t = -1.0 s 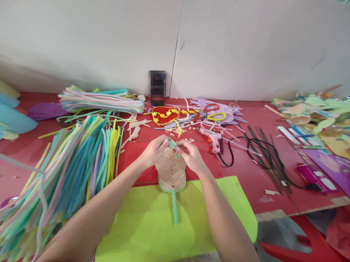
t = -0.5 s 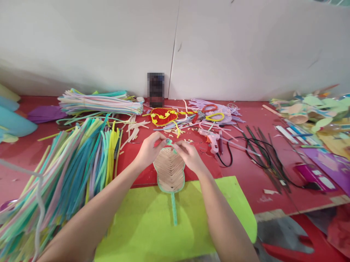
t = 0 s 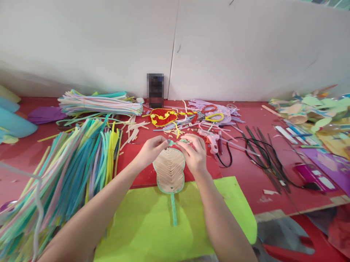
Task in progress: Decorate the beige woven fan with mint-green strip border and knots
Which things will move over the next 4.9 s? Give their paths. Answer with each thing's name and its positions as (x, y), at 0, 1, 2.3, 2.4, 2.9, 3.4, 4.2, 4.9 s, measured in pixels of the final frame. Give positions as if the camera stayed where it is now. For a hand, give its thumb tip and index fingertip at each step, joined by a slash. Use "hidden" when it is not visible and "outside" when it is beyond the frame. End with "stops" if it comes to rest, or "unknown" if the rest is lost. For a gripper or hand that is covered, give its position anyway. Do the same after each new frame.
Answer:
mint-green knotted pipe-cleaner ornament: (175, 143) (173, 143) (174, 147) (174, 147) (172, 147) (170, 146) (169, 148) (168, 152)
left hand: (169, 141)/(167, 147) (167, 139)/(167, 143) (166, 146)/(166, 146) (167, 148)/(166, 147) (166, 149)/(165, 148) (164, 148)/(164, 150) (164, 149)/(166, 150) (166, 151)/(166, 156)
right hand: (180, 146)/(176, 143) (182, 142)/(181, 142) (182, 142)/(180, 142) (183, 141)/(181, 141) (181, 142)/(179, 143) (181, 142)/(177, 144) (174, 149)/(174, 149) (176, 152)/(175, 151)

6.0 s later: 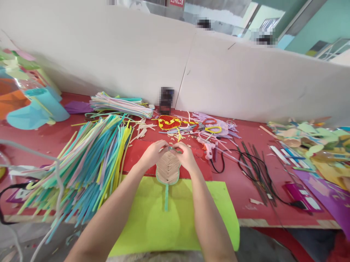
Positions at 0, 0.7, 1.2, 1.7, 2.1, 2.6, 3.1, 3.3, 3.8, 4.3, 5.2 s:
left hand: (168, 148)/(169, 150) (168, 148)/(166, 151) (168, 147)/(166, 152) (167, 145)/(166, 150) (170, 148)/(168, 152) (162, 140)/(162, 146) (167, 145)/(168, 147) stops

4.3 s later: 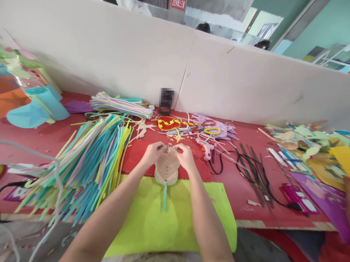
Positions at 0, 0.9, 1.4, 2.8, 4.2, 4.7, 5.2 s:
beige woven fan with mint-green border and handle: (167, 167) (167, 167) (167, 166) (167, 158) (163, 154) stops
mint-green knotted pipe-cleaner ornament: (167, 148) (169, 148) (183, 136) (169, 140) (164, 140) stops
left hand: (166, 147)/(166, 150) (165, 146)/(167, 149) (163, 152)/(158, 149) (162, 140)/(163, 139) (157, 138)/(157, 136) stops
right hand: (173, 147)/(172, 149) (173, 148)/(173, 147) (189, 141)/(188, 141) (177, 143)/(177, 144) (178, 143)/(178, 143) (201, 145)/(201, 149) unknown

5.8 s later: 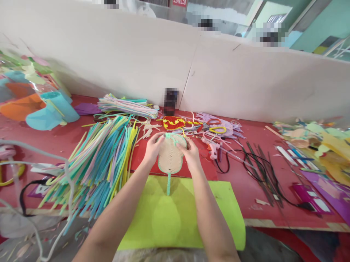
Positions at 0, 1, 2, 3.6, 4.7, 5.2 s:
mint-green knotted pipe-cleaner ornament: (172, 138) (171, 139) (172, 140) (170, 142) (167, 146) (167, 146)
left hand: (164, 136)/(166, 134) (167, 138)/(167, 133) (168, 138)/(167, 135) (166, 139)/(166, 138) (160, 138)/(161, 140) unknown
right hand: (178, 144)/(181, 138) (177, 145)/(178, 145) (177, 145)/(179, 147) (179, 145)/(184, 135) (180, 149)/(180, 145) (195, 144)/(203, 129)

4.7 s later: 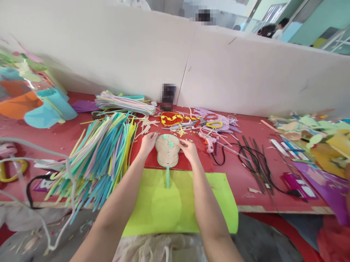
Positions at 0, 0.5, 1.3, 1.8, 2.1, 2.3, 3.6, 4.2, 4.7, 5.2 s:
beige woven fan with mint-green border and handle: (167, 151) (166, 151) (166, 151) (166, 151) (162, 153) (162, 154) (172, 158) stops
right hand: (178, 143)/(178, 140) (191, 138)/(198, 123) (193, 134)/(190, 132) (177, 142)/(176, 142) (174, 145)/(175, 140) (174, 146)/(176, 142) (174, 153)/(177, 148) (177, 151)/(177, 147) (179, 151)/(178, 147) (181, 151)/(177, 145)

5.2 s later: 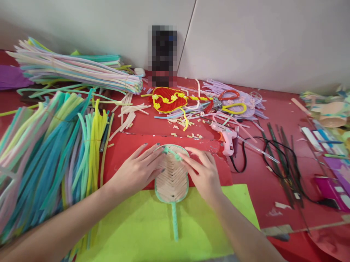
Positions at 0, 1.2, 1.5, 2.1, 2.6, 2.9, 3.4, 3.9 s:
mint-green knotted pipe-cleaner ornament: (173, 154) (179, 152) (166, 153) (166, 160) (168, 160) (168, 160) (165, 161) (162, 163)
left hand: (159, 168)/(167, 158) (153, 158)/(156, 155) (159, 165)/(163, 162) (158, 168)/(162, 167) (158, 167)/(161, 164) (158, 166)/(163, 164) (158, 165)/(161, 165) (160, 166)/(160, 165)
right hand: (186, 163)/(180, 154) (181, 160)/(184, 160) (170, 162)/(171, 163) (166, 164)/(167, 162) (167, 164)/(168, 163) (167, 164)/(168, 162) (168, 162)/(167, 159) (165, 163)/(165, 163)

